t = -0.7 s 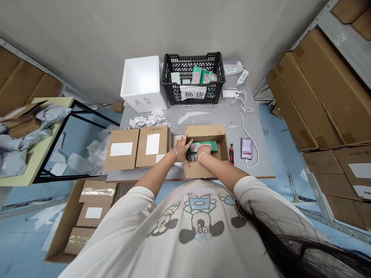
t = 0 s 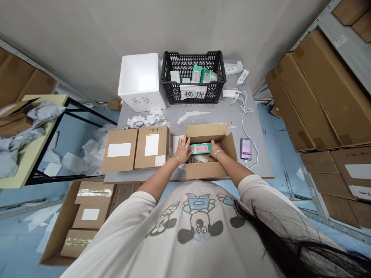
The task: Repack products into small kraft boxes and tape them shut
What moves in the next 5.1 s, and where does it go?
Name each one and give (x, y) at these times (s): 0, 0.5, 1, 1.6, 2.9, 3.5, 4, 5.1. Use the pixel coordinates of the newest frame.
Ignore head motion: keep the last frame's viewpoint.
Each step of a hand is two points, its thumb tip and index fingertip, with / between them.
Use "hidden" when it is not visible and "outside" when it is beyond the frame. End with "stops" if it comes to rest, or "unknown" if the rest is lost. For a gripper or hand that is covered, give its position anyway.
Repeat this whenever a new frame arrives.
long kraft shipping box: (206, 151) (207, 144) (198, 122) stops
green and pink product box: (201, 148) (200, 140) (201, 114) (208, 154) (206, 154) (209, 157) stops
left hand: (193, 155)/(189, 137) (186, 144)/(185, 130) (185, 125)/(179, 113) (191, 157)/(194, 149) (202, 161)/(206, 149) (205, 164)/(209, 153) (198, 152)/(198, 149) (202, 157)/(202, 152)
right hand: (210, 157)/(211, 145) (211, 147)/(211, 138) (212, 122)/(216, 112) (212, 159)/(219, 149) (205, 161)/(206, 148) (205, 164)/(208, 152) (205, 165)/(211, 153) (220, 156)/(216, 158)

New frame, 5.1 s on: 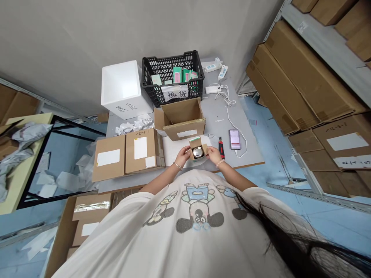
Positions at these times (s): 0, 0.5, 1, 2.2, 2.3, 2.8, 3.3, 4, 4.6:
green and pink product box: (198, 151) (199, 151) (205, 150) (195, 151) (196, 151) (193, 144) (193, 147) (195, 151) (194, 150)
pale green thermos bottle: (198, 152) (200, 153) hidden (225, 143) (224, 141) (214, 137) (205, 136) (195, 151) (195, 152)
left hand: (191, 153)/(191, 148) (202, 165)/(199, 148) (201, 160)/(202, 148) (192, 162)/(192, 151) (192, 162)/(193, 152) (191, 156)/(188, 145) (195, 159)/(190, 148) (197, 161)/(193, 148) (192, 158)/(192, 144)
right hand: (208, 149)/(205, 152) (199, 157)/(202, 150) (212, 154)/(212, 150) (236, 132)/(227, 132) (233, 129)/(222, 129) (225, 121)/(214, 124) (210, 127)/(215, 123) (196, 158)/(196, 149) (200, 150)/(198, 145)

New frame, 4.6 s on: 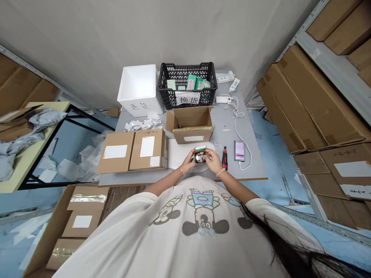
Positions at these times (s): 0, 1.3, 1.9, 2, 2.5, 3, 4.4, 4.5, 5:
long kraft shipping box: (191, 125) (191, 125) (191, 125) (191, 125) (191, 125) (191, 125) (201, 136) stops
green and pink product box: (199, 156) (199, 155) (202, 157) (202, 154) (191, 73) (179, 76) (181, 83) stops
left hand: (196, 163)/(197, 150) (199, 161)/(198, 159) (199, 156)/(194, 151) (198, 153)/(194, 148) (176, 136)/(177, 134) (174, 159)/(175, 160) (189, 156)/(183, 147) (188, 158)/(182, 149) (190, 153)/(183, 147)
right hand: (205, 156)/(203, 152) (204, 161)/(198, 156) (205, 168)/(204, 152) (206, 167)/(204, 153) (198, 84)/(197, 89) (175, 80)/(181, 80) (212, 155)/(219, 145) (212, 157)/(219, 147) (217, 150)/(222, 144)

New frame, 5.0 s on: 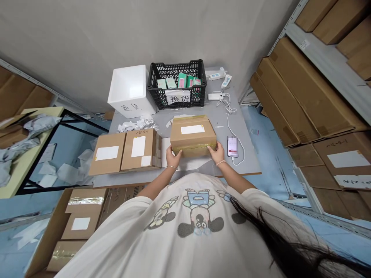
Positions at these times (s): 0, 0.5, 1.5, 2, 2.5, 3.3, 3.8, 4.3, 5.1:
long kraft shipping box: (193, 135) (191, 132) (191, 131) (191, 139) (191, 140) (187, 142) (181, 152) (181, 154) (172, 132)
left hand: (181, 151)/(174, 146) (178, 140)/(169, 137) (174, 132)/(169, 139) (176, 143)/(172, 146) (180, 150)/(173, 133) (168, 149)/(168, 143) (162, 152)/(165, 155) (161, 158)/(159, 158) (130, 142)/(137, 141)
right hand: (209, 147)/(214, 141) (207, 136)/(213, 129) (209, 128)/(213, 133) (210, 138)/(215, 141) (204, 143)/(210, 132) (212, 146)/(209, 138) (213, 165)/(204, 159) (207, 160)/(212, 158) (209, 129)/(208, 126)

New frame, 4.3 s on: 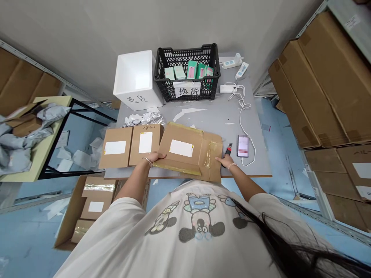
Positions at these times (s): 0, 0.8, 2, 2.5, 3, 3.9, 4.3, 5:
long kraft shipping box: (189, 152) (183, 130) hidden (12, 181) (12, 208) (101, 150) (105, 142) (114, 148)
white paper scrap: hidden hidden (189, 132) (192, 119) (130, 115) hidden hidden hidden
left hand: (168, 156)/(166, 155) (137, 140)/(144, 138) unknown
right hand: (215, 159)/(220, 157) (222, 130)/(219, 125) (191, 143)/(190, 135) (191, 123)/(193, 120) (132, 118)/(133, 114) (147, 130)/(146, 122) (159, 132)/(160, 125) (159, 137)/(162, 132)

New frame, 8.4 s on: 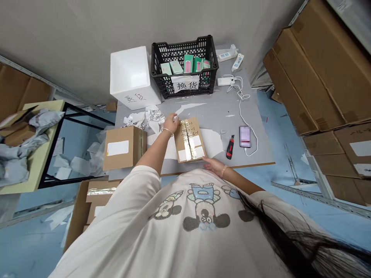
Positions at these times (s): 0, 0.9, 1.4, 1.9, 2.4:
small taped kraft box with handwriting and two labels: (190, 140) (196, 140) (198, 134) (189, 139) (188, 137)
left hand: (178, 118)/(178, 115) (178, 138)/(175, 139) (180, 141)/(181, 141) unknown
right hand: (202, 157)/(202, 158) (213, 139)/(212, 141) (216, 137)/(215, 132) (190, 157)/(188, 142) (203, 138)/(202, 133)

